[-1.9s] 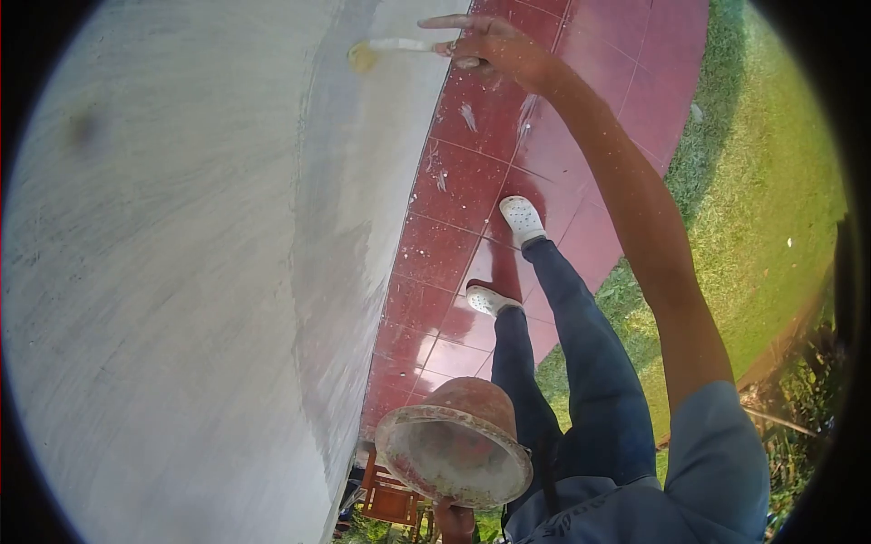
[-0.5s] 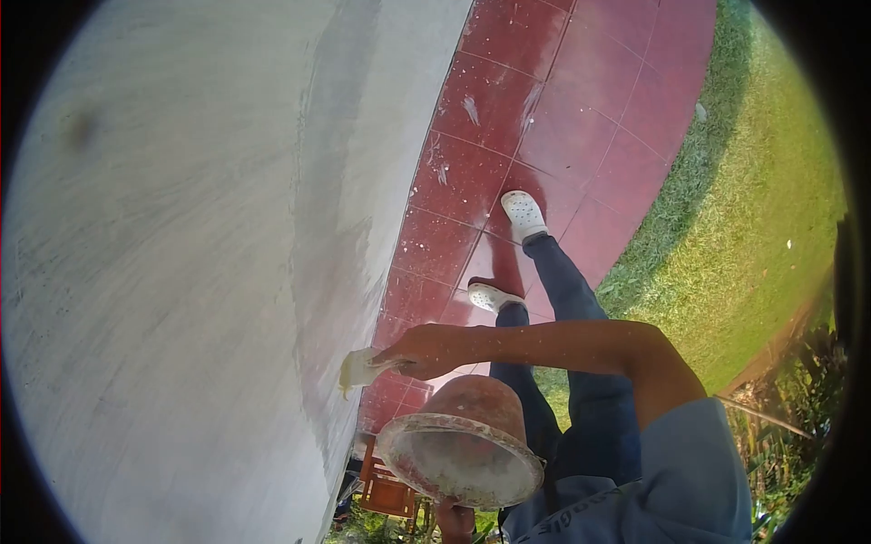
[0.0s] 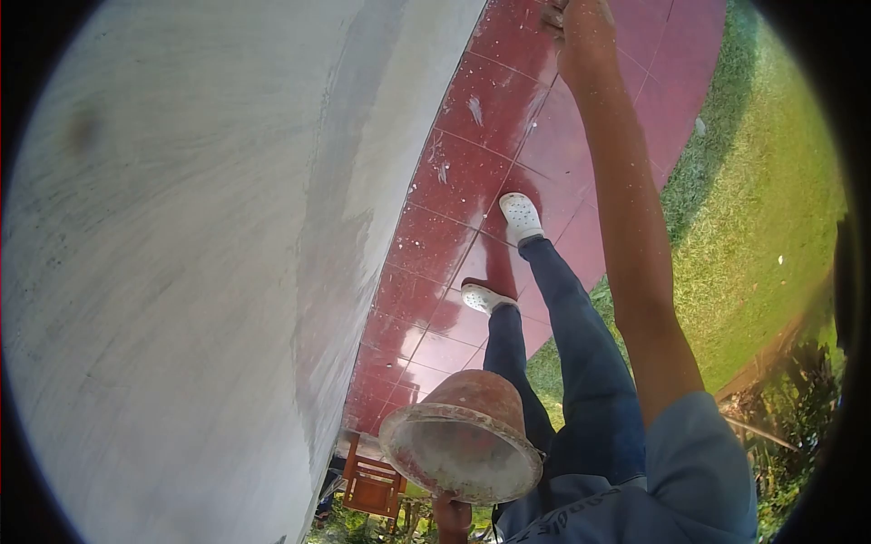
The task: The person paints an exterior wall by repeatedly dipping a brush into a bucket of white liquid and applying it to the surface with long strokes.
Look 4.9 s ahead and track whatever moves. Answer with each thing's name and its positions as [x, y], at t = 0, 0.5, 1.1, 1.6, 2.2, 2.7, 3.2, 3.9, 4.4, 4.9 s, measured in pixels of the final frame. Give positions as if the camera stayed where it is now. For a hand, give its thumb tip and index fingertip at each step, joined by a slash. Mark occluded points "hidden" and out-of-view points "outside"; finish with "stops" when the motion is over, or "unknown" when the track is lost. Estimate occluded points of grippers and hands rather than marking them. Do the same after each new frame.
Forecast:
white paintbrush with yellow bristles: [363, 310] [361, 263] [357, 189] [464, 51] [606, 476] outside outside outside outside outside
paint-stained reddish bucket: [461, 439] [456, 442] [456, 437] [457, 448] [428, 499] [448, 521] outside outside outside [452, 491]
left hand: [454, 495]/[444, 469] [451, 496]/[441, 471] [451, 491]/[442, 465] [452, 494]/[438, 471] [432, 518]/[430, 514] [451, 529]/[446, 519] outside outside outside [448, 510]/[441, 501]
right hand: outside [404, 279]/[380, 259] [378, 236]/[383, 189] [500, 103]/[484, 81] [609, 484]/[609, 479] outside outside outside outside outside

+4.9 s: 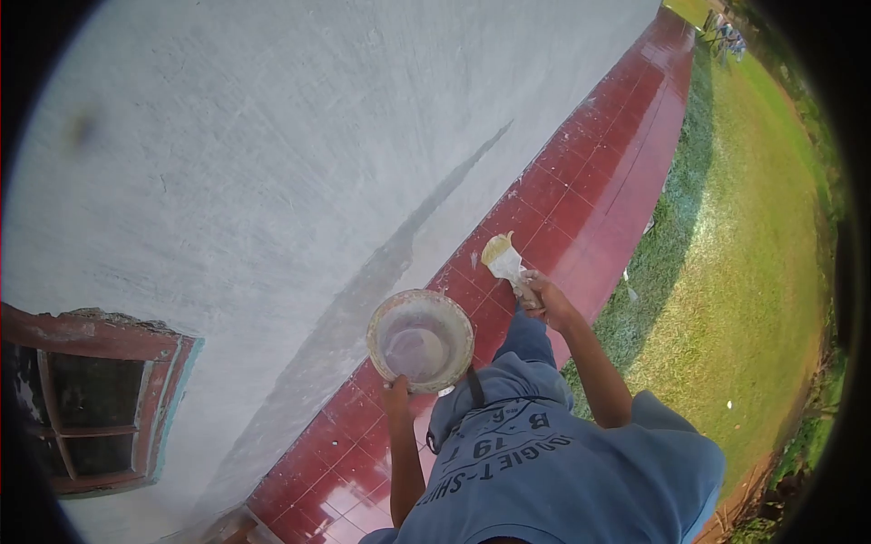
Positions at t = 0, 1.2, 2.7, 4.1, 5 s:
white paintbrush with yellow bristles: [508, 264] [512, 134] [510, 134] [510, 139] [476, 180]
paint-stained reddish bucket: [421, 341] [454, 266] [458, 260] [464, 252] [467, 248]
left hand: [406, 377]/[402, 374] [472, 282]/[458, 290] [465, 279]/[467, 280] [476, 264]/[463, 274] [482, 256]/[467, 267]
right hand: [526, 284]/[520, 275] [524, 140]/[518, 138] [522, 139]/[514, 137] [519, 144]/[515, 143] [489, 180]/[479, 180]

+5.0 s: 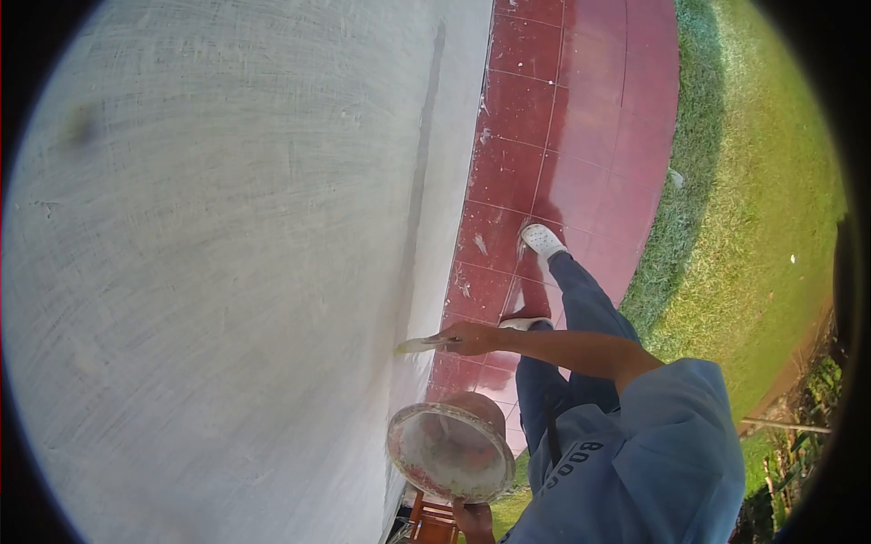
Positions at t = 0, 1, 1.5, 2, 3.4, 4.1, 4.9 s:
white paintbrush with yellow bristles: [421, 344] [405, 374] [428, 250] [426, 285] hidden [607, 286] [591, 329]
paint-stained reddish bucket: [452, 447] [448, 452] [440, 452] [443, 451] [439, 453] [505, 385] [565, 410]
left hand: [462, 495]/[458, 477] [456, 493]/[453, 477] [450, 487]/[447, 473] [451, 484]/[447, 471] [451, 487]/[447, 472] [513, 421]/[511, 415] [584, 428]/[574, 419]
right hand: [438, 335]/[425, 324] [422, 371]/[413, 365] [437, 267]/[438, 250] [441, 286]/[435, 275] [451, 395]/[438, 393] [611, 319]/[612, 311] [599, 349]/[594, 338]

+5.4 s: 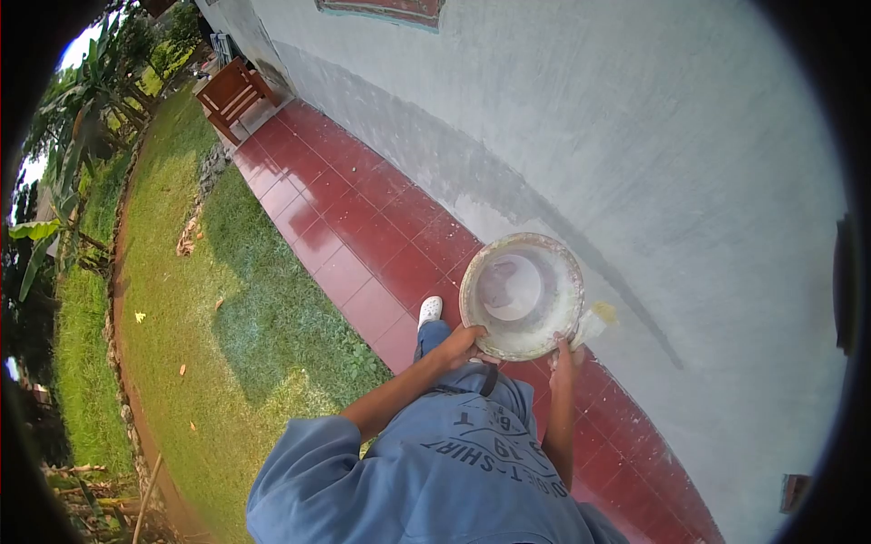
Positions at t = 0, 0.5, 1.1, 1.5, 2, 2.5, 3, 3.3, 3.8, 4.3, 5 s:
white paintbrush with yellow bristles: [588, 329] [608, 333] [542, 332] [549, 321] [566, 314] [561, 294] [553, 282] [557, 286] [540, 303] [520, 275] [426, 152]
paint-stained reddish bucket: [521, 296] [526, 295] [544, 299] [545, 289] [541, 284] [552, 289] [553, 291] [543, 290] [528, 296] [459, 257] [331, 172]
left hand: [491, 333]/[496, 322] [497, 333]/[499, 311] [511, 335]/[510, 304] [510, 333]/[500, 294] [509, 327]/[510, 306] [517, 328]/[519, 304] [518, 333]/[519, 304] [512, 329]/[513, 306] [499, 325]/[504, 313] [433, 278]/[440, 277] [310, 194]/[319, 191]
right hand: [562, 334]/[565, 334] [591, 356]/[592, 349] [556, 354]/[565, 345] [555, 334]/[565, 330] [573, 320]/[576, 314] [572, 294]/[571, 298] [566, 283]/[564, 283] [572, 296]/[569, 290] [549, 304]/[545, 303] [534, 289]/[529, 282] [435, 165]/[428, 163]

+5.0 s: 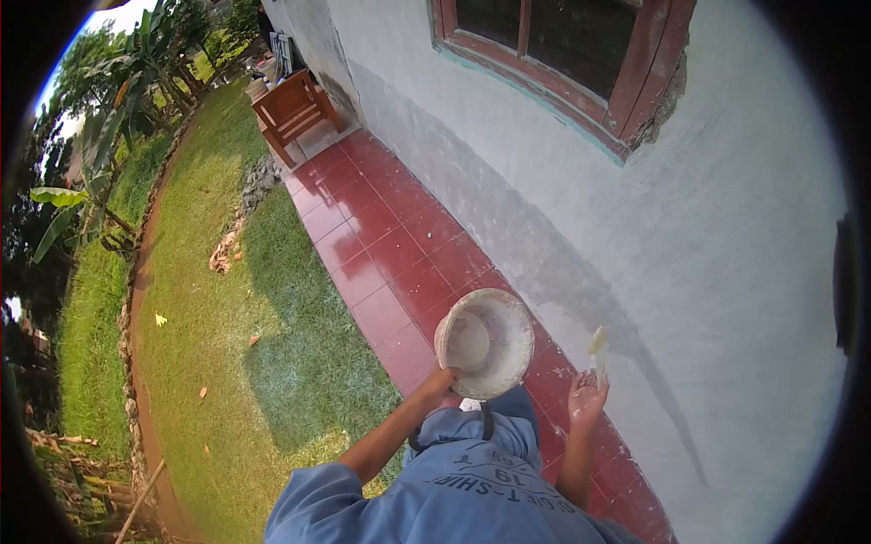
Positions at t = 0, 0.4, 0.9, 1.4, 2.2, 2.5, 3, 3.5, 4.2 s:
white paintbrush with yellow bristles: [599, 352] [602, 332] [581, 267] [553, 363] [534, 333] [541, 326] [545, 313] [551, 313] [541, 312]
paint-stained reddish bucket: [483, 343] [471, 270] [471, 211] [514, 243] [469, 265] [441, 238] [447, 241] [454, 236] [456, 234]
left hand: [461, 374]/[462, 357] [448, 297]/[450, 288] [450, 224]/[444, 218] [481, 231]/[487, 232] [462, 247]/[460, 248] [436, 218]/[436, 218] [445, 226]/[446, 226] [453, 222]/[453, 222] [456, 220]/[457, 221]
right hand: [607, 375]/[599, 367] [608, 348]/[603, 340] [585, 282]/[580, 273] [538, 373]/[543, 366] [527, 338]/[529, 339] [539, 325]/[540, 328] [539, 318]/[542, 318] [544, 318]/[547, 319] [535, 318]/[537, 318]

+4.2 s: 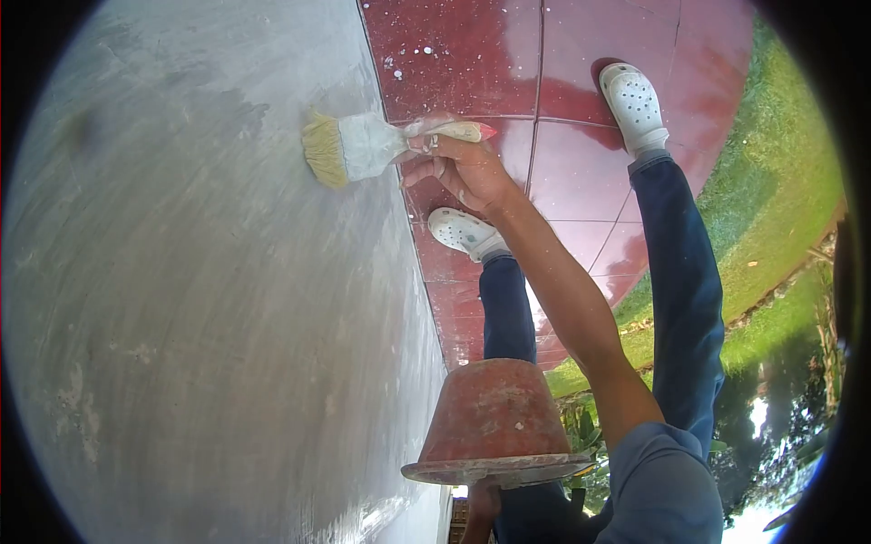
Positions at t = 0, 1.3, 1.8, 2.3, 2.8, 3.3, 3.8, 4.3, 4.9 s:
white paintbrush with yellow bristles: [373, 144] [312, 132] [357, 85] [403, 57] [313, 73] hidden hidden hidden hidden
paint-stained reddish bucket: [495, 426] [496, 424] [493, 425] [497, 424] [494, 422] [501, 420] [672, 481] hidden hidden
left hand: [492, 477]/[491, 476] [495, 478]/[490, 475] [494, 476]/[492, 476] [496, 475]/[491, 478] [492, 478]/[490, 474] [497, 479]/[493, 459] outside/[599, 510] unknown
right hand: [413, 134]/[401, 124] [378, 119]/[361, 105] [366, 90]/[362, 76] [402, 49]/[397, 44] [369, 58]/[355, 50] unknown

